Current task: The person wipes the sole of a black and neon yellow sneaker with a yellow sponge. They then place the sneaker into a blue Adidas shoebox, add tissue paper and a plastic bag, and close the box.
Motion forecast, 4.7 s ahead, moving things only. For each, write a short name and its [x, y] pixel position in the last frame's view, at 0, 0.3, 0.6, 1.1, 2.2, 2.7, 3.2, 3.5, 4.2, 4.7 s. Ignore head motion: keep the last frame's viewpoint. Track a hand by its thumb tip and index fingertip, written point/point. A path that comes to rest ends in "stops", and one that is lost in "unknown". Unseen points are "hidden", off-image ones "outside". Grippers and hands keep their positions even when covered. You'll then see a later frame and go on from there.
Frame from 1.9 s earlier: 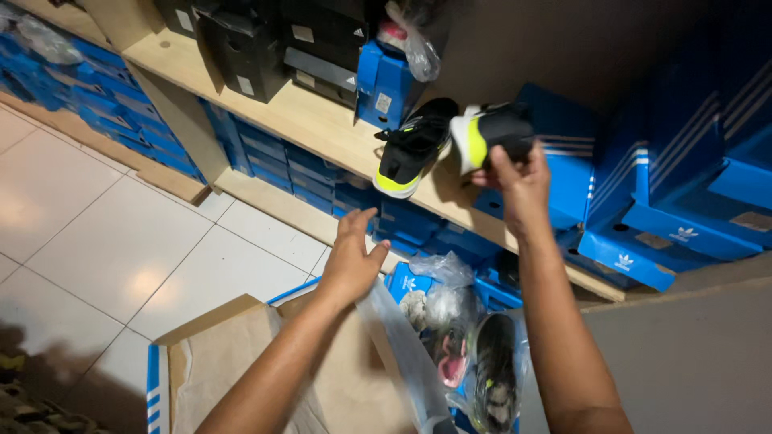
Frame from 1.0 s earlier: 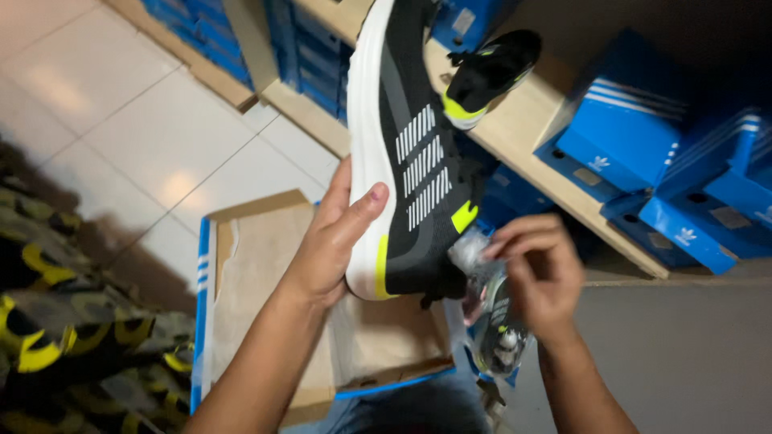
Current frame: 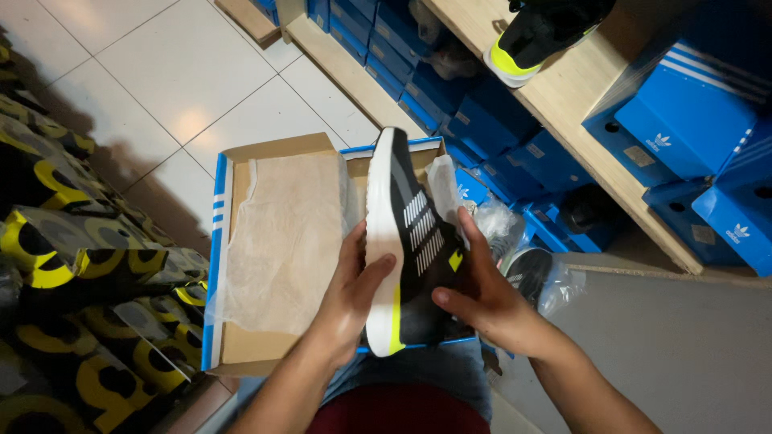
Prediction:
black and neon yellow sneaker: [408, 245] [404, 246] [408, 246] [405, 238] [391, 238] [397, 224] [396, 171] [394, 207] [400, 214] [396, 223]
white tissue paper sheet: [443, 190] [443, 190] [443, 190] [443, 190] [443, 190] [443, 190] [443, 190] [461, 201] [470, 220] [468, 241]
left hand: [389, 262]/[381, 228] [390, 260]/[391, 232] [392, 264]/[376, 232] [413, 307]/[379, 246] [378, 328]/[396, 282] [411, 321]/[404, 279] [420, 266]/[430, 241] [453, 262]/[446, 258] [449, 240]/[448, 208] [453, 253]/[450, 211]
right hand: [438, 302]/[460, 216] [431, 312]/[456, 217] [427, 304]/[459, 221] [435, 300]/[438, 240] [419, 325]/[420, 279] [422, 326]/[417, 315] [504, 274]/[499, 264] [465, 248]/[454, 223] [472, 248]/[465, 235] [473, 347]/[468, 341]

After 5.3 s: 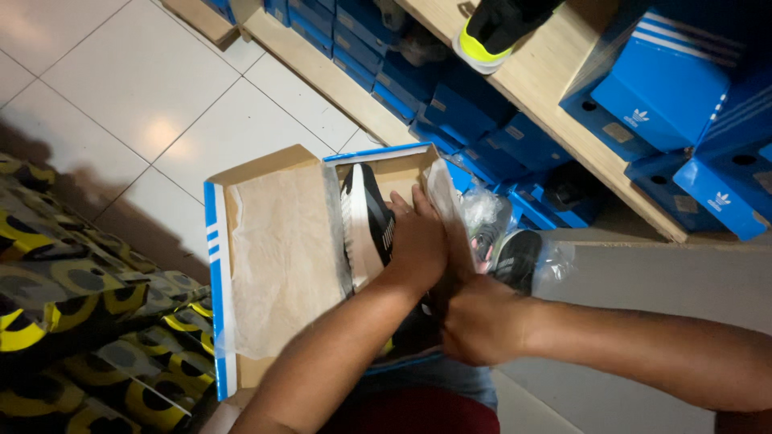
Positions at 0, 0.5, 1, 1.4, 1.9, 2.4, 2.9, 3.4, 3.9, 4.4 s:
black and neon yellow sneaker: [370, 239] [370, 259] stops
black and neon yellow sneaker: [504, 27] [504, 27] [504, 27] outside [532, 89] [370, 125] [395, 285] [375, 245] [385, 244] [437, 273]
white tissue paper sheet: [450, 223] [442, 218] [446, 251] [446, 251] [446, 251] [446, 251] hidden hidden hidden hidden
left hand: [435, 243]/[432, 204] [440, 238]/[428, 202] [429, 237]/[423, 239] [413, 255]/[399, 251] [373, 116]/[381, 126] [288, 146]/[269, 81] [402, 285]/[482, 214] [460, 323]/[477, 324] [453, 327]/[444, 338] [487, 364]/[476, 364]
right hand: [441, 344]/[469, 340] [432, 348]/[449, 328] [523, 106]/[522, 99] [463, 38]/[495, 24] [602, 155]/[597, 125] [571, 210]/[550, 129] [555, 211]/[563, 120] [483, 394]/[534, 276] [479, 314]/[483, 272] [476, 282]/[469, 263]

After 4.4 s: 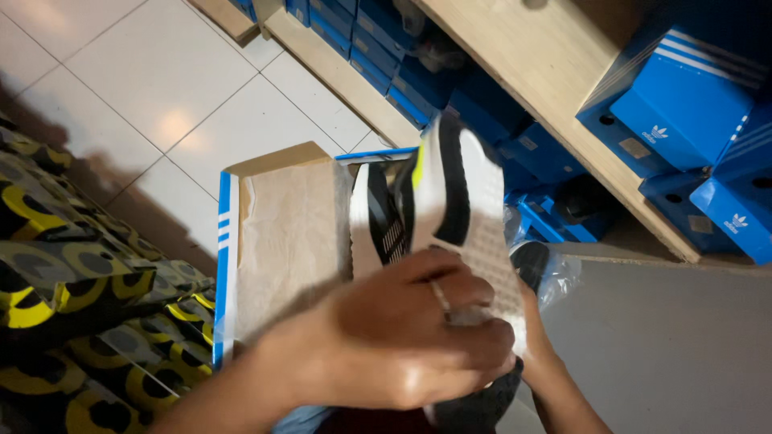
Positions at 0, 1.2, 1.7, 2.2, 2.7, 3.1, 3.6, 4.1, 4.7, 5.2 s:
black and neon yellow sneaker: [376, 229] [376, 229] [376, 229] [361, 222] [375, 226] [376, 241] [374, 255] stops
black and neon yellow sneaker: [461, 253] [431, 246] [437, 238] [462, 245] [463, 241] [450, 239] [442, 234] [439, 237] [438, 241] [440, 244]
white tissue paper sheet: [456, 250] [456, 250] [456, 250] [456, 250] [456, 250] [456, 250] [456, 250] [456, 250] [456, 250] [481, 280]
left hand: [497, 358]/[486, 358] [490, 327]/[493, 330] [425, 308]/[412, 259] [425, 311]/[414, 276] [432, 305]/[427, 279] [432, 304]/[432, 298] [433, 312]/[437, 276] [448, 241]/[440, 211] [482, 342]/[481, 232] [473, 331]/[471, 227]
right hand: [484, 284]/[478, 265] [479, 302]/[478, 256] [457, 321]/[449, 260] [494, 309]/[505, 260] [484, 312]/[484, 281] [472, 321]/[451, 283] [456, 318]/[444, 277] [450, 322]/[449, 265] [500, 307]/[482, 294] [481, 261]/[459, 267]

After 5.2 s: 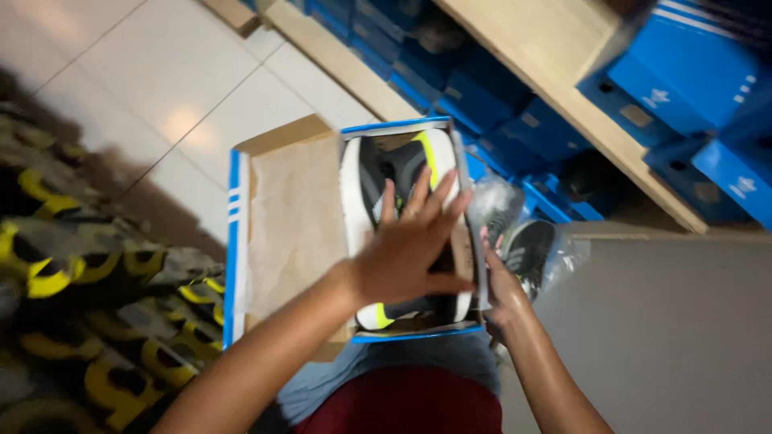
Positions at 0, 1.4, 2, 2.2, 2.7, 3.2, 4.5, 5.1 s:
white tissue paper sheet: [478, 253] [493, 221] [501, 206] [436, 194] [377, 212] [386, 220] [405, 223] [410, 228]
white tissue paper sheet: [296, 229] [276, 243] [260, 238] [261, 238] [256, 231] [283, 215] stops
left hand: [467, 300]/[463, 197] [212, 198]/[214, 202] [216, 186]/[203, 158] [215, 187]/[208, 166] [212, 186]/[203, 169] [205, 167]/[201, 157] [435, 127]/[448, 122] [437, 133]/[447, 136]
right hand: [478, 237]/[459, 246] [514, 238]/[517, 232] [518, 229]/[547, 158] [425, 243]/[451, 149] [328, 292]/[307, 236] [396, 365]/[385, 329] [469, 308]/[455, 308] [467, 312]/[470, 302]

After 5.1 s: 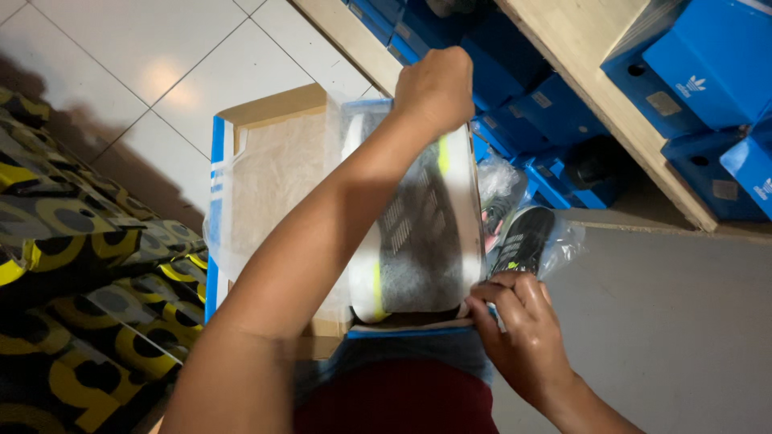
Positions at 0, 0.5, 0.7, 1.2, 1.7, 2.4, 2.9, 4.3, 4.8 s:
left hand: [448, 108]/[459, 112] [462, 96]/[462, 81] [447, 169]/[425, 106] [439, 260]/[406, 201] [441, 274]/[403, 212] [430, 283]/[394, 217] [423, 320]/[381, 252] [462, 382]/[495, 324] [462, 372]/[493, 321]
right hand: [471, 310]/[475, 300] [470, 324]/[467, 318] [479, 291]/[464, 251] [362, 179]/[345, 175] [375, 171]/[355, 166] [353, 159]/[383, 164] [365, 148]/[387, 160] [463, 186]/[457, 142] [409, 149]/[388, 111]

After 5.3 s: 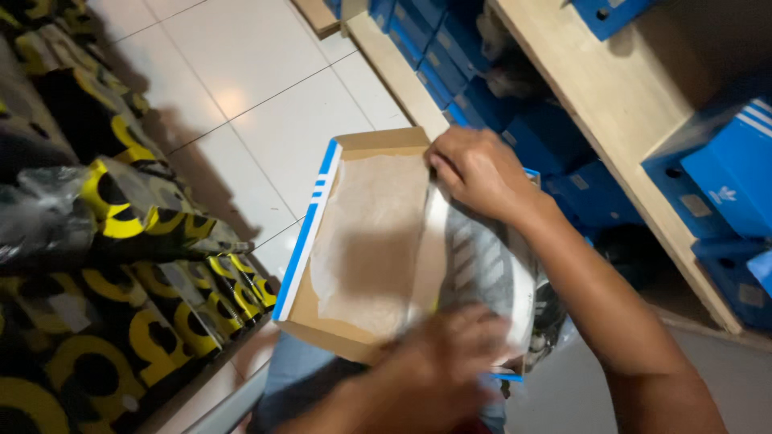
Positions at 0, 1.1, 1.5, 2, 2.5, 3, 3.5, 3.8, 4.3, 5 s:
white tissue paper sheet: [368, 241] [370, 218] [394, 223] [407, 225] [529, 255] [491, 255] [487, 264] [493, 254] [484, 266] [486, 256]
left hand: [485, 398]/[499, 350] [324, 292]/[317, 245] [334, 298]/[286, 212] [321, 291]/[316, 289] [591, 370]/[587, 373] [578, 366]/[582, 357] [469, 324]/[463, 321] [489, 354]/[481, 348] [510, 258]/[527, 278] [507, 260]/[527, 254]
right hand: [433, 166]/[436, 170] [375, 104]/[358, 98] [435, 90]/[426, 61] [464, 78]/[463, 51] [573, 135]/[579, 89] [580, 208]/[589, 174] [452, 191]/[431, 178] [524, 203]/[505, 182] [517, 369]/[524, 321] [459, 400]/[502, 339]

